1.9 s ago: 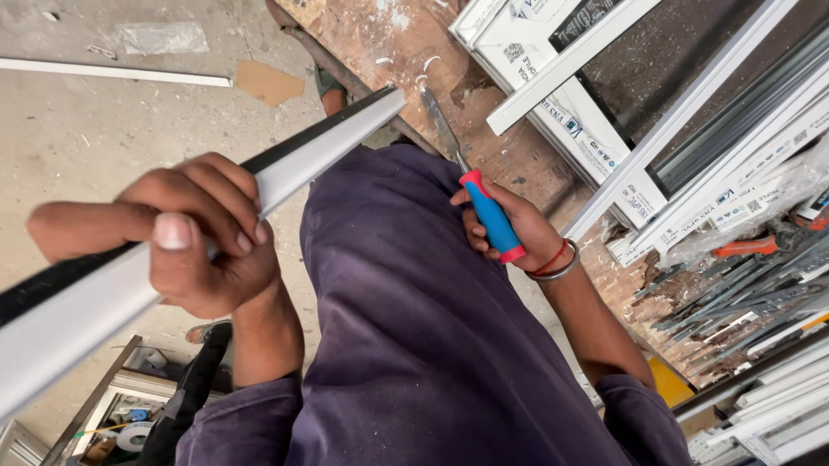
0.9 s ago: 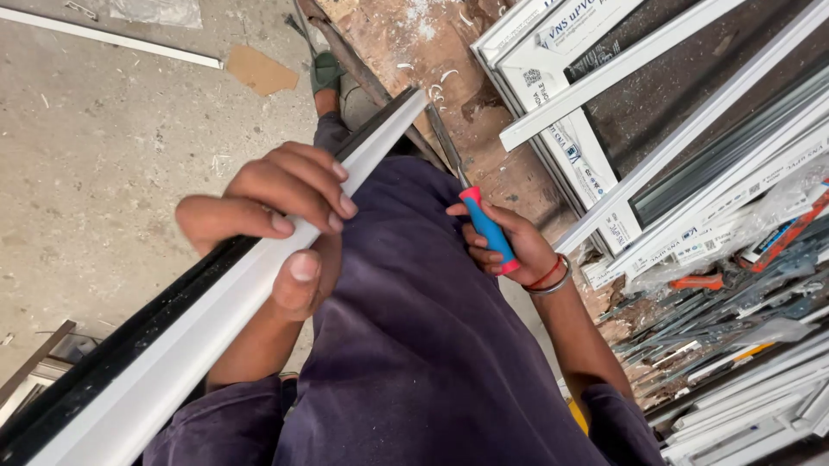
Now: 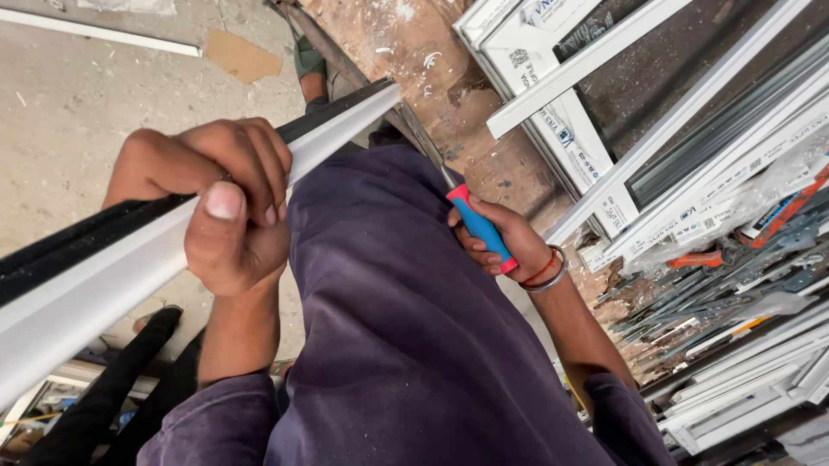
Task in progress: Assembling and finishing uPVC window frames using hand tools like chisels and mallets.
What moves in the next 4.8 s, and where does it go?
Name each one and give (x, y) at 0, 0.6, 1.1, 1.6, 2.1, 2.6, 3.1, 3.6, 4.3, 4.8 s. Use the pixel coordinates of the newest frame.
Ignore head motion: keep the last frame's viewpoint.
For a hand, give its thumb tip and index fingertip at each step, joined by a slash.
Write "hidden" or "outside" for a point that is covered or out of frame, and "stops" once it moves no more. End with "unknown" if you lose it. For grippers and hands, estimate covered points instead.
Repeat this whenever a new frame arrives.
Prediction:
long white uPVC glazing bead with black gasket: (194, 220) (178, 119) (114, 37) (222, 54) (276, 113) (264, 148) (364, 242) (460, 374) outside outside
chisel with blue and pink handle: (459, 194) (455, 192) (438, 176) (426, 182) (411, 159) (417, 184) (434, 213) (443, 269) (573, 309) (629, 279)
left hand: (220, 189)/(211, 190) (130, 106)/(119, 116) (56, 47)/(74, 87) (140, 144)/(123, 120) (176, 220)/(184, 206) (227, 270)/(201, 249) (371, 346)/(337, 336) (461, 464)/(426, 464) outside unknown
right hand: (475, 197)/(454, 226) (473, 194)/(456, 225) (450, 169)/(444, 220) (446, 173)/(436, 229) (424, 147)/(416, 203) (435, 165)/(420, 216) (444, 194)/(428, 238) (437, 269)/(428, 292) (550, 318)/(557, 309) (555, 282)/(593, 287)

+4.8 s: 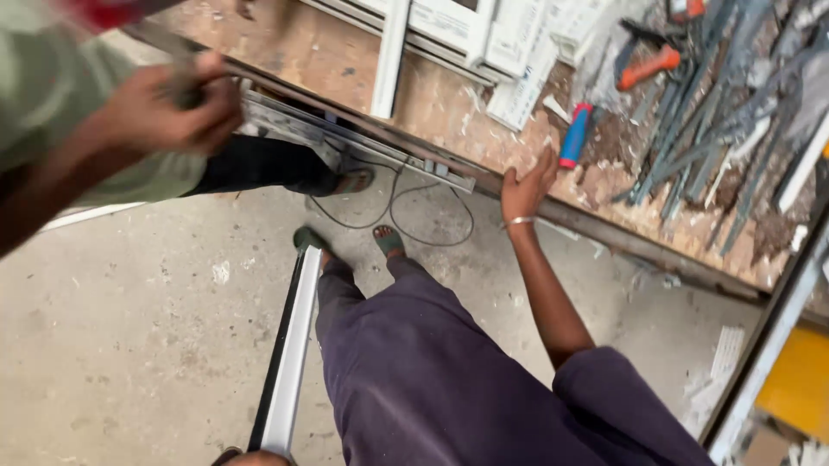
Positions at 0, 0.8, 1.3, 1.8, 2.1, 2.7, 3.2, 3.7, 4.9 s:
long white uPVC glazing bead with black gasket: (71, 392) outside outside outside outside hidden hidden outside outside
right hand: (517, 168)/(555, 145) (394, 246)/(411, 235) (222, 229)/(240, 240) (88, 78)/(118, 97) outside outside outside outside outside

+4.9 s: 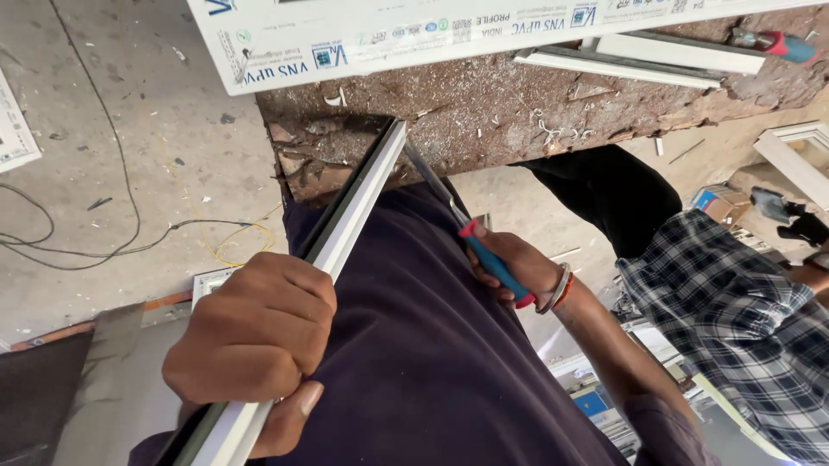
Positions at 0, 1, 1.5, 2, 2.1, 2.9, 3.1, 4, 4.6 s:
long white uPVC glazing bead with black gasket: (304, 285) (280, 239) (213, 265) (313, 254) (325, 231) (302, 232) (254, 274) outside hidden
chisel with teal and pink handle: (468, 228) (393, 208) (446, 216) (488, 210) (489, 206) (400, 201) (351, 197) (457, 348) (341, 224)
left hand: (321, 384)/(253, 386) (261, 340)/(220, 338) (209, 347)/(156, 347) (301, 365)/(246, 376) (313, 338)/(243, 353) (271, 363)/(198, 350) (249, 390)/(199, 357) (387, 119)/(379, 87) (125, 24)/(115, 18)
right hand: (479, 223)/(477, 262) (406, 191)/(403, 231) (460, 205)/(451, 248) (479, 206)/(477, 247) (484, 204)/(482, 245) (401, 193)/(386, 234) (360, 189)/(333, 219) (358, 219)/(342, 225) (364, 176)/(340, 175)

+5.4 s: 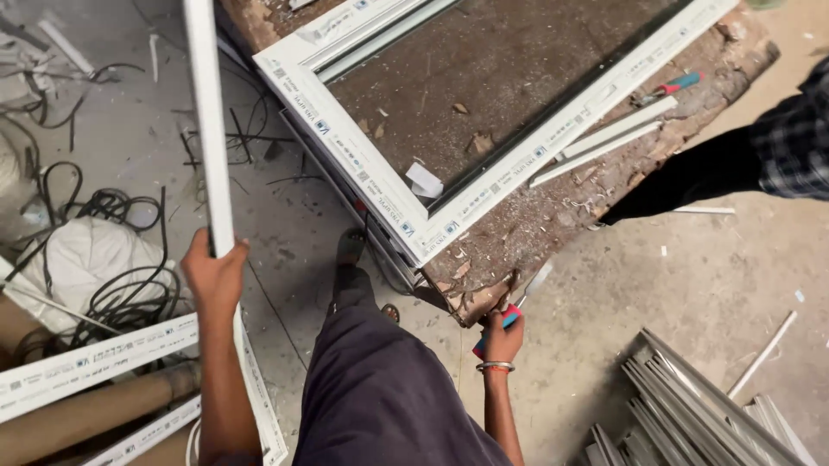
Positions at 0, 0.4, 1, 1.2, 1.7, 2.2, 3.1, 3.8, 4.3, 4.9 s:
long white uPVC glazing bead with black gasket: (216, 181) (230, 75) outside outside outside outside outside outside (540, 82) (512, 138)
chisel with teal and pink handle: (513, 311) (507, 301) (506, 315) (508, 316) (509, 311) (507, 311) (507, 309) (494, 295) (488, 309) (472, 319)
left hand: (242, 242)/(229, 235) (243, 85)/(244, 70) outside outside outside outside outside outside (562, 61)/(555, 61) (528, 111)/(505, 117)
right hand: (496, 314)/(502, 311) (489, 300)/(506, 311) (496, 307)/(509, 327) (499, 307)/(514, 328) (498, 303)/(514, 323) (497, 302)/(512, 324) (495, 305)/(507, 323) (488, 287)/(498, 305) (486, 305)/(481, 313) (483, 328)/(461, 320)

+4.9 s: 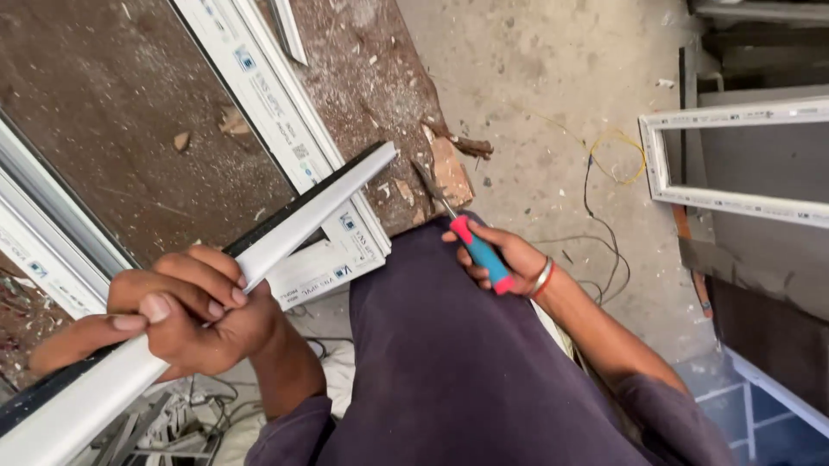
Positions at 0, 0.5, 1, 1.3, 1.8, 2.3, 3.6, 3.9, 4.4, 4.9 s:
long white uPVC glazing bead with black gasket: (207, 298) (197, 300) (203, 290) (209, 278) (178, 177) (160, 176) (246, 276) (307, 362) (386, 398) (319, 342)
chisel with teal and pink handle: (460, 225) (465, 215) (462, 220) (461, 221) (436, 223) (409, 204) (471, 190) (462, 179) (466, 179) (481, 168)
left hand: (156, 293)/(172, 312) (148, 312)/(142, 328) (167, 293)/(168, 312) (154, 287)/(177, 309) (82, 209)/(85, 235) (106, 221)/(104, 240) (289, 229)/(268, 228) (325, 260)/(320, 262) (350, 248)/(340, 252) (331, 259)/(315, 261)
right hand: (473, 216)/(456, 237) (479, 209)/(463, 234) (475, 218)/(471, 247) (474, 217)/(468, 246) (441, 206)/(438, 242) (414, 186)/(410, 226) (467, 170)/(479, 204) (462, 170)/(460, 204) (481, 167)/(494, 198) (497, 153)/(518, 185)

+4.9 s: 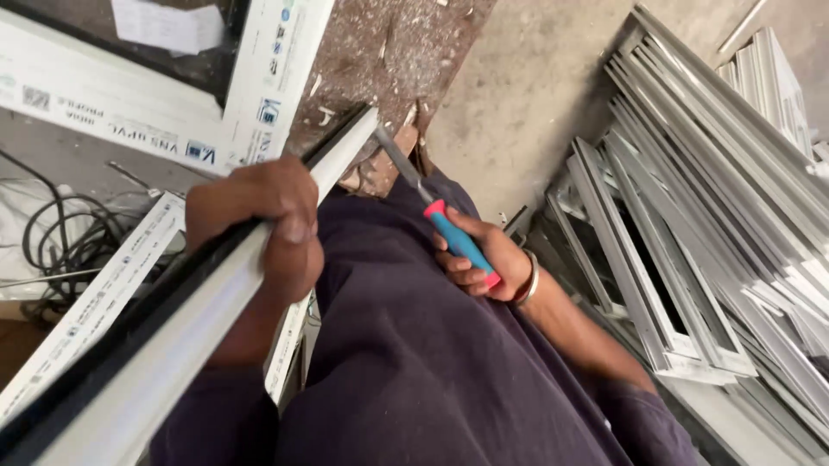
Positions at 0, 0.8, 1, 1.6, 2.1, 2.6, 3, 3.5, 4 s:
long white uPVC glazing bead with black gasket: (214, 285) (184, 208) (205, 198) (205, 134) (243, 150) (276, 169) (289, 186) (252, 203) (235, 163)
chisel with teal and pink handle: (434, 208) (438, 204) (434, 203) (422, 195) (408, 169) (397, 161) (431, 158) (448, 164) (420, 173)
left hand: (312, 206)/(285, 188) (233, 178)/(200, 174) (248, 182)/(218, 179) (216, 189)/(183, 181) (263, 211)/(234, 220) (290, 209)/(271, 240) (314, 142)/(318, 144) (295, 145)/(295, 149) (260, 129)/(266, 133)
right hand: (455, 210)/(449, 247) (454, 200)/(450, 241) (451, 195)/(447, 238) (426, 180)/(440, 236) (411, 150)/(424, 203) (398, 146)/(408, 194) (440, 139)/(461, 184) (455, 146)/(483, 190) (432, 157)/(442, 209)

